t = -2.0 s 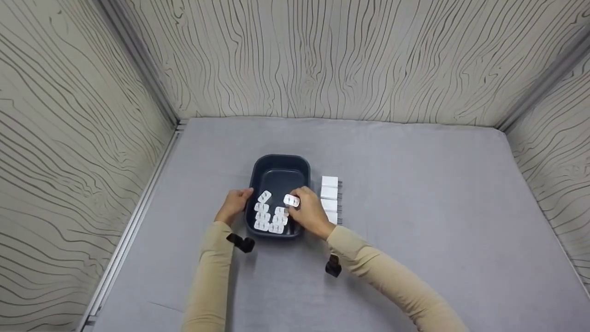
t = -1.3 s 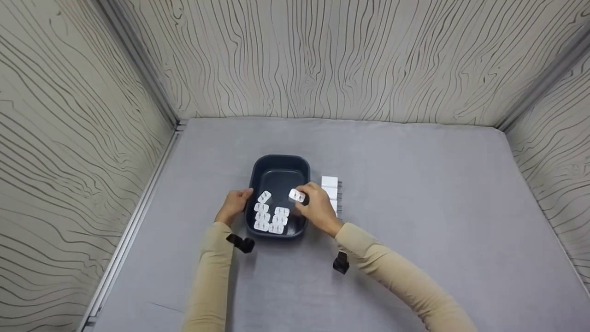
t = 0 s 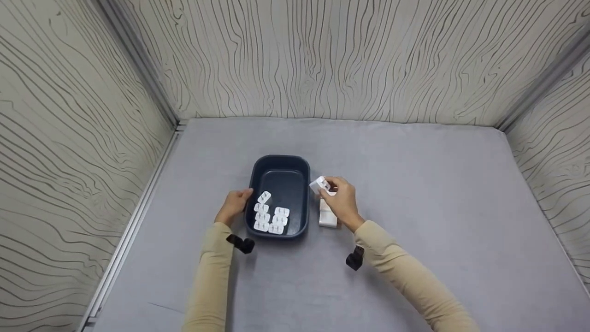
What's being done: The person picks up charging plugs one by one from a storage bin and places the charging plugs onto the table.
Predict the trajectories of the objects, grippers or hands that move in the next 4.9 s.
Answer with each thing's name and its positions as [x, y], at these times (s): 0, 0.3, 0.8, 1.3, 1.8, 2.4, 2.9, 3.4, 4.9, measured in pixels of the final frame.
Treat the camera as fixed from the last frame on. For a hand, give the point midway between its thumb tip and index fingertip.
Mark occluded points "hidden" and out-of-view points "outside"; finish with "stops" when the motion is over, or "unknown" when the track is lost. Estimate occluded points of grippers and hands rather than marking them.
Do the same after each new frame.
white charging plug: [319, 185] [323, 186] [333, 185] [340, 184] [346, 182] stops
right hand: [328, 192] [333, 192] [342, 193] [350, 191] [356, 189] [360, 190] [361, 191] [363, 193] [365, 194]

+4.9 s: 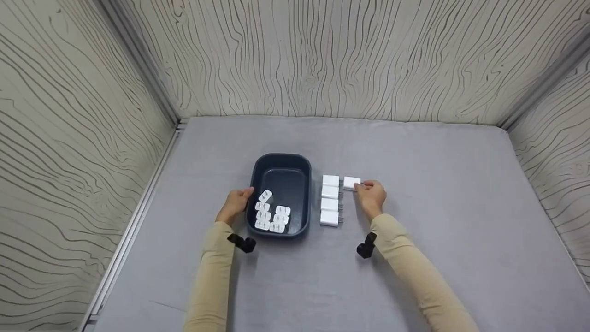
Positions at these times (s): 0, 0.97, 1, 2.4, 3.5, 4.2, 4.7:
right hand: [366, 193] [337, 197] [336, 198] [300, 211] [290, 214] [291, 219] [294, 221]

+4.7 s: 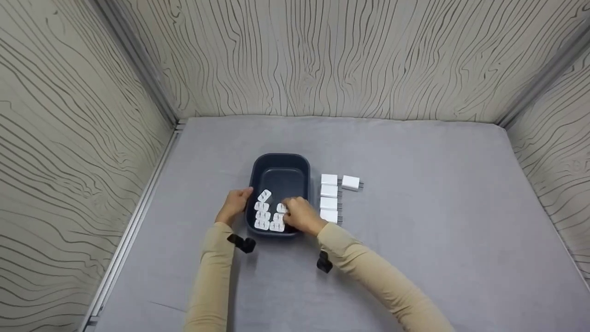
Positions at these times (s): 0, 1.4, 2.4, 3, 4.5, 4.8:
white charging plug: [282, 207] [292, 206] [297, 204] [308, 201] [352, 197] [352, 195]
right hand: [293, 220] [299, 217] [305, 213] [315, 210] [364, 202] [365, 201]

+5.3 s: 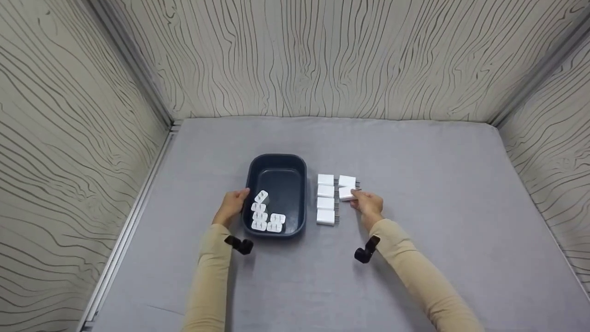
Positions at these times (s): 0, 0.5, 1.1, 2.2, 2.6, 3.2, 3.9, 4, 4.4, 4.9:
right hand: [360, 201] [359, 201] [362, 204] [334, 212] [325, 215] [303, 218] [290, 223] stops

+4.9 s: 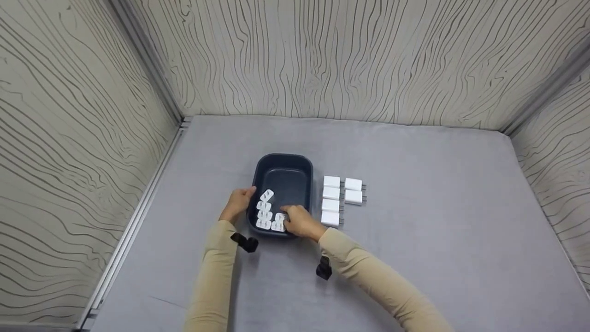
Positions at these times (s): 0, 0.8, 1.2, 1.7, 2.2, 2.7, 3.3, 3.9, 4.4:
white charging plug: [280, 217] [281, 216] [281, 217] [282, 214] [287, 212] [289, 214] [296, 212] [305, 207] [312, 207]
right hand: [290, 223] [289, 225] [289, 225] [291, 223] [294, 223] [295, 223] [301, 221] [312, 216] [320, 215]

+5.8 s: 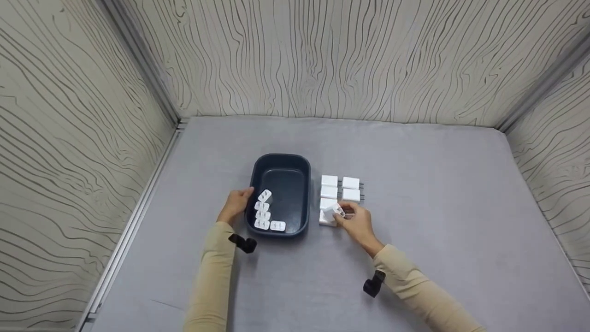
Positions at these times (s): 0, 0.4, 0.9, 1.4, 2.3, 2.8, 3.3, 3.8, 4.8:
white charging plug: [333, 212] [342, 212] [348, 210] stops
right hand: [343, 219] [352, 219] [361, 217] [363, 216] [364, 215] [364, 217] [363, 216] [363, 216] [359, 212]

